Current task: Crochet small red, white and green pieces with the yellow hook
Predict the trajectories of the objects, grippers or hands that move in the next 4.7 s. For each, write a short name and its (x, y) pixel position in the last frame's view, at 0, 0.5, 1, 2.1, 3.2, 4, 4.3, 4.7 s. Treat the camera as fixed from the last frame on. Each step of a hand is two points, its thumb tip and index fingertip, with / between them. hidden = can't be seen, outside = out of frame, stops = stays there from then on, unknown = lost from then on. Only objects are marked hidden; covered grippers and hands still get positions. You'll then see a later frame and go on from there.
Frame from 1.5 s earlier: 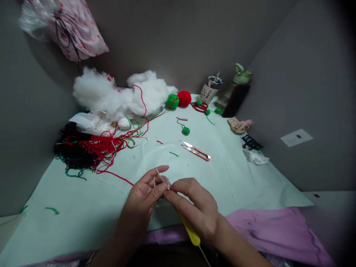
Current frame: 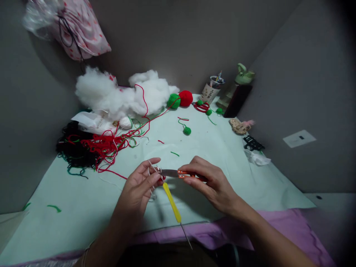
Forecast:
yellow-handled crochet hook: (172, 202) (169, 200) (194, 201) (201, 180) (206, 176) (201, 177) (207, 175) (209, 183)
small red and white crochet piece: (162, 178) (160, 176) (167, 184) stops
orange-handled thread snips: (179, 174) (200, 150) (206, 151) stops
left hand: (161, 170)/(158, 160) (160, 169)/(156, 161) (169, 175)/(164, 162) (170, 182)/(159, 157) (166, 176)/(162, 163) (166, 176)/(166, 164) (166, 175)/(165, 163) (165, 175)/(163, 162)
right hand: (184, 177)/(177, 175) (200, 154)/(197, 150) (175, 186)/(163, 178) (186, 178)/(179, 178) (195, 176)/(185, 177) (187, 175)/(179, 176) (191, 174)/(182, 177) (191, 182)/(180, 186)

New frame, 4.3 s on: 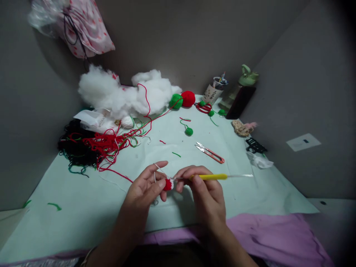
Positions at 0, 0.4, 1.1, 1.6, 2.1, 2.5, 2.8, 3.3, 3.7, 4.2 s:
yellow-handled crochet hook: (210, 177) (212, 186) (208, 212) (196, 213) (203, 188) (203, 186) (206, 178) (210, 215) (183, 224) (205, 191)
small red and white crochet piece: (169, 185) (167, 186) (170, 190) (168, 189) (174, 191) (173, 191) (169, 192) (167, 188) (169, 189) (173, 192)
left hand: (167, 176)/(167, 164) (166, 176)/(165, 162) (173, 183)/(172, 164) (172, 182)/(166, 162) (173, 184)/(167, 166) (173, 187)/(164, 162) (169, 186)/(162, 162) (167, 183)/(159, 165) (171, 187)/(167, 166) (172, 186)/(164, 165)
right hand: (194, 175)/(184, 179) (194, 184)/(182, 188) (179, 199)/(167, 190) (175, 194)/(164, 186) (183, 185)/(176, 184) (183, 183)/(175, 184) (191, 178)/(181, 184) (184, 200)/(171, 198) (172, 203)/(160, 195) (180, 189)/(170, 186)

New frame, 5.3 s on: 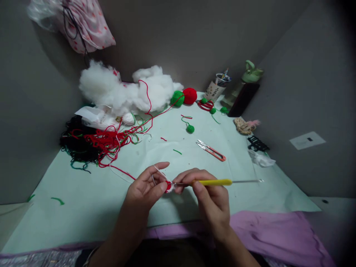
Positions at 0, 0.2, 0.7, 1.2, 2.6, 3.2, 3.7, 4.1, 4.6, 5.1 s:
yellow-handled crochet hook: (212, 182) (213, 201) (215, 193) (208, 195) (187, 222) (187, 221) (205, 184) (208, 180) (193, 227) (209, 185)
right hand: (194, 182)/(183, 184) (189, 194)/(176, 192) (191, 188)/(180, 185) (185, 188)/(176, 181) (174, 202)/(166, 192) (178, 197)/(167, 187) (185, 182)/(176, 181) (190, 177)/(182, 179) (177, 201)/(165, 193) (189, 183)/(178, 184)

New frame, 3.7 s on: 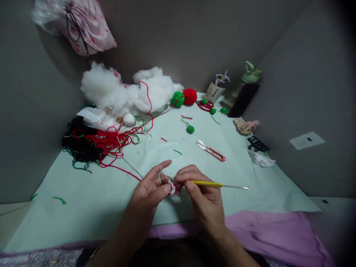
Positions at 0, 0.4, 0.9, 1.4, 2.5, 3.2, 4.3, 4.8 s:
yellow-handled crochet hook: (204, 183) (206, 179) (192, 225) (208, 184) (220, 182) (218, 191) (214, 175) (203, 195)
small red and white crochet piece: (171, 189) (171, 185) (169, 184) (171, 188) (171, 189) (171, 190) (172, 189) (168, 182)
left hand: (173, 182)/(170, 162) (172, 183)/(167, 162) (172, 184)/(164, 162) (171, 181)/(167, 164) (172, 185)/(170, 178) (172, 185)/(169, 183) (173, 185)/(165, 164) (171, 178)/(159, 160)
right hand: (184, 181)/(176, 180) (189, 176)/(181, 178) (176, 200)/(164, 192) (188, 182)/(177, 184) (202, 178)/(191, 178) (197, 186)/(187, 186) (198, 176)/(189, 183) unknown

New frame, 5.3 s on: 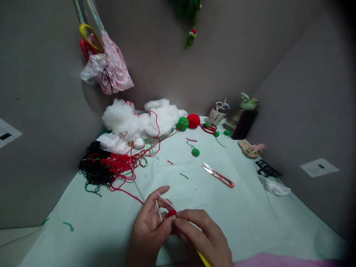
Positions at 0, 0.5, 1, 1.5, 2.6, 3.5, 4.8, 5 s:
yellow-handled crochet hook: (201, 257) (216, 264) (198, 262) (204, 221) (215, 257) (207, 252) outside (216, 253)
small red and white crochet piece: (172, 214) (174, 227) (171, 218) (177, 226) (171, 223) (173, 227) (174, 220) (176, 223)
left hand: (177, 210)/(167, 188) (173, 217)/(174, 195) (176, 217)/(171, 192) (177, 218)/(170, 191) (175, 219)/(167, 191) (172, 212)/(174, 195) (178, 219)/(172, 196) (175, 216)/(176, 196)
right hand: (182, 235)/(174, 220) (190, 241)/(177, 230) (180, 233)/(171, 221) (184, 216)/(176, 218) (188, 237)/(176, 234) (186, 227)/(176, 220) (184, 238)/(171, 225) (190, 230)/(178, 222)

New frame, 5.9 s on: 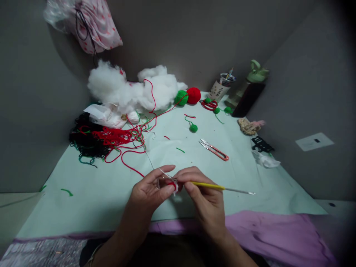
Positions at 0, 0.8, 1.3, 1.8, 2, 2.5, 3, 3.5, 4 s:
yellow-handled crochet hook: (206, 185) (209, 216) (186, 222) (208, 182) (211, 177) (216, 200) (208, 208) (206, 187) (208, 180)
small red and white crochet piece: (174, 188) (170, 189) (166, 185) (170, 186) (169, 187) (172, 186) (168, 184) (172, 188) (170, 186)
left hand: (176, 183)/(173, 168) (170, 181)/(170, 164) (172, 180)/(172, 165) (173, 183)/(169, 167) (172, 182)/(169, 166) (173, 182)/(167, 162) (171, 181)/(166, 164) (175, 182)/(171, 165) (171, 179)/(169, 170)
right hand: (186, 180)/(178, 182) (184, 194)/(173, 187) (177, 194)/(169, 185) (189, 181)/(181, 182) (196, 179)/(185, 182) (190, 188)/(177, 185) (183, 194)/(170, 189) (187, 182)/(177, 182) (188, 181)/(180, 182)

